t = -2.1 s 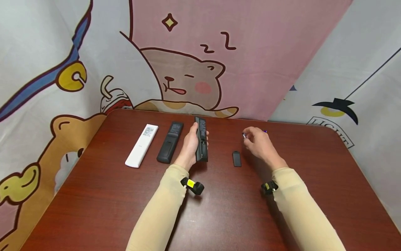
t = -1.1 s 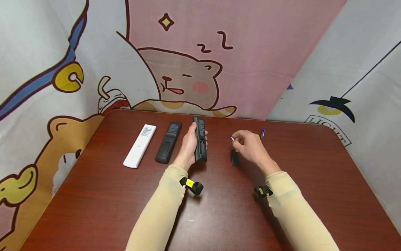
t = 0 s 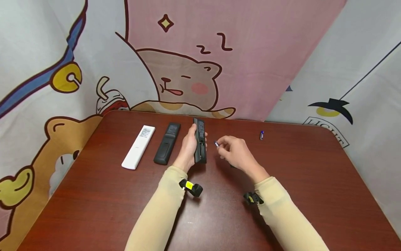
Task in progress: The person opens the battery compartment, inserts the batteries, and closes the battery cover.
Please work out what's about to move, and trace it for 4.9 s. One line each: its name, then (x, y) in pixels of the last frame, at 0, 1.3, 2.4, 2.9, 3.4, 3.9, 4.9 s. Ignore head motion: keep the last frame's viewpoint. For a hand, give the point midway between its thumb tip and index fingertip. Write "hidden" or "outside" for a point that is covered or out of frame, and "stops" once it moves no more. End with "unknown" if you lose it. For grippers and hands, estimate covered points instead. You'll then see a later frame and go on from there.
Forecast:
blue and white battery: (217, 144) (205, 150) stops
right hand: (222, 147) (211, 154) (207, 152) (207, 150) (208, 154) (209, 153) (213, 152)

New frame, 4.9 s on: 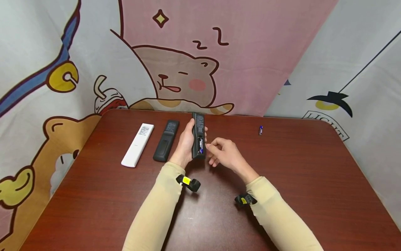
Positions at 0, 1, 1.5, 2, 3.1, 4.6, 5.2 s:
right hand: (212, 149) (237, 141) (250, 137) (259, 136) (268, 130) (266, 133) (261, 132)

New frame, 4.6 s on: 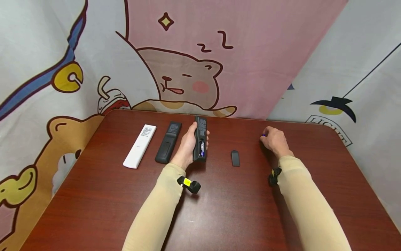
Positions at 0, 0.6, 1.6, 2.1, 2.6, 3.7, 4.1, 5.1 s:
blue and white battery: (264, 135) (259, 135) (244, 132) (238, 134) (232, 134) (218, 138) (212, 140) (206, 143)
right hand: (268, 136) (263, 136) (251, 132) (244, 131) (237, 131) (222, 135) (217, 137) (211, 139)

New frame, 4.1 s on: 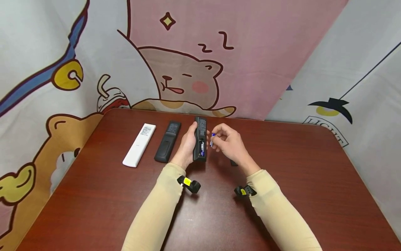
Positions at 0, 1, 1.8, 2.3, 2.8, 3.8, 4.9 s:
blue and white battery: (212, 139) (207, 142) (203, 145) stops
right hand: (217, 136) (211, 138) (208, 141) (206, 143) stops

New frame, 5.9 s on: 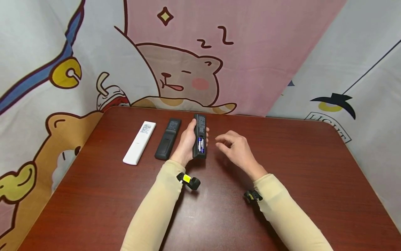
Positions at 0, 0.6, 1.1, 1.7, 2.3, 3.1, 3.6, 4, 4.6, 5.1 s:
black battery cover: (236, 155) (236, 155) (236, 155) (236, 155) (233, 153) (229, 148) (217, 142) (210, 140) (207, 140) (205, 141)
right hand: (220, 142) (231, 142) (235, 144) (237, 147) (236, 150) (232, 145) (220, 137) (214, 135) (211, 135) (209, 136)

